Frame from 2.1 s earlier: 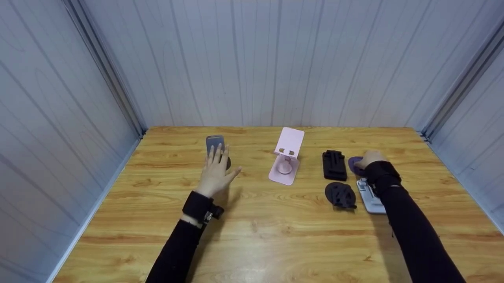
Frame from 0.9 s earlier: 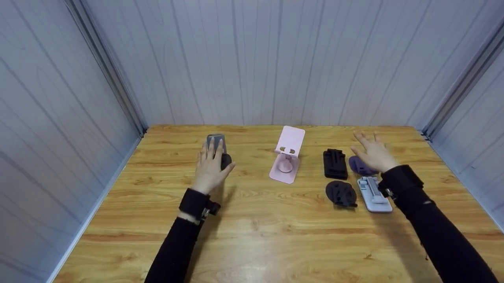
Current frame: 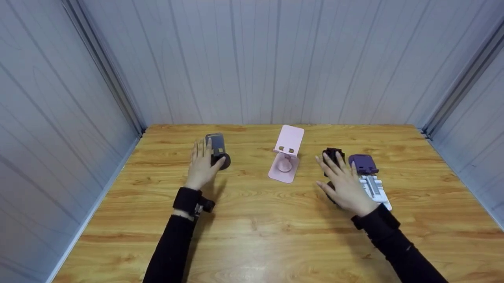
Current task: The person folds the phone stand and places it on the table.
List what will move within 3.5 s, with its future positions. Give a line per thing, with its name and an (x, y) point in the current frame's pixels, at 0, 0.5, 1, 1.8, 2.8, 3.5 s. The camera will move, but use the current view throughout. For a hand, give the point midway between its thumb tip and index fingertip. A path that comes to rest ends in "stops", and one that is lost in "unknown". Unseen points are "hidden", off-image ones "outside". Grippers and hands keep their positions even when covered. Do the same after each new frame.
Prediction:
gray round-base phone stand: (218, 152) (218, 152) (218, 152) (218, 153) (237, 151) hidden
left hand: (214, 147) (207, 142) (202, 143) (209, 149) (226, 145) unknown
right hand: (315, 168) (305, 172) (301, 173) unknown

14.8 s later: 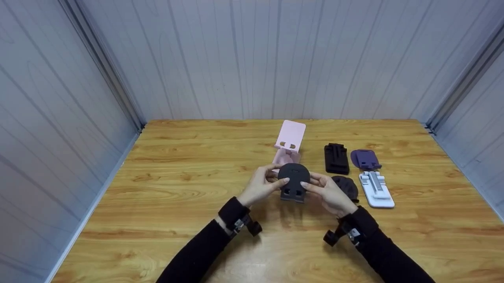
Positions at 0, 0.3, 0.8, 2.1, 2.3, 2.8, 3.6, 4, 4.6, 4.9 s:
gray round-base phone stand: (294, 182) (294, 182) (294, 183) (295, 188) (296, 189) (298, 192) (310, 190) stops
left hand: (284, 172) (285, 173) (285, 175) (286, 183) (287, 183) (289, 185) (285, 180) stops
right hand: (297, 176) (298, 176) (298, 176) (296, 181) (297, 181) (300, 184) (312, 180) (312, 180) (303, 188) (302, 191)

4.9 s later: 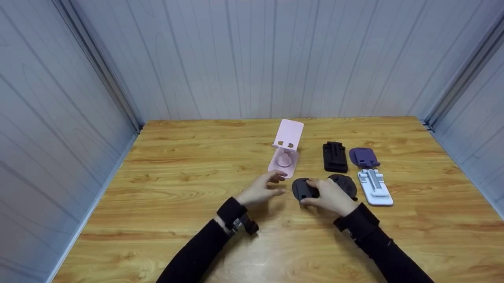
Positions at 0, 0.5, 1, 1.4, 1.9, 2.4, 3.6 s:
left hand: (284, 182) (284, 182) (272, 163) (266, 144) (271, 141) (272, 145) unknown

